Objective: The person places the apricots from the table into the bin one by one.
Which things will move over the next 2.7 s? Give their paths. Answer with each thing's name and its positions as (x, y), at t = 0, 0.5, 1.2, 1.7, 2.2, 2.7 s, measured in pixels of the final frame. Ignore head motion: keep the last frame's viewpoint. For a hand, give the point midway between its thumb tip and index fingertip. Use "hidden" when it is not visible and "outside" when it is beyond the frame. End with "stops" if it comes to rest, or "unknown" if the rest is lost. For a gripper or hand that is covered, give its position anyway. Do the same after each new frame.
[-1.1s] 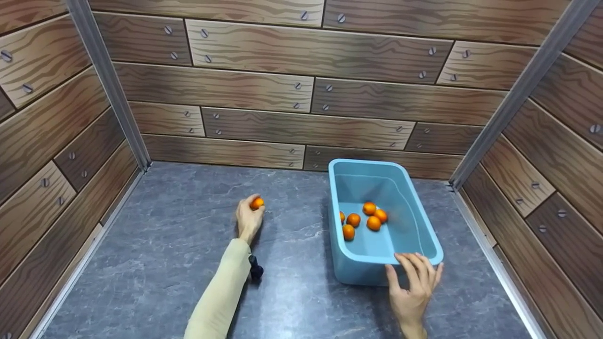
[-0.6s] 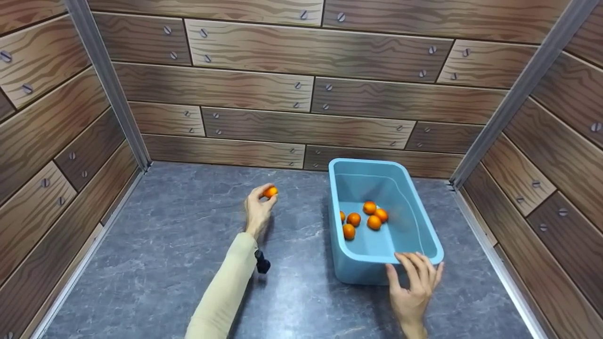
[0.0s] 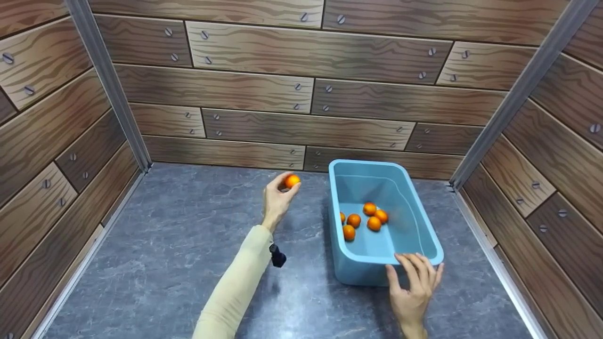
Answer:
small orange apricot: (292, 181) (322, 181) (364, 189) (379, 199) (377, 210) (377, 209)
left hand: (307, 183) (335, 184) (375, 192) (389, 203) (386, 212) (386, 208)

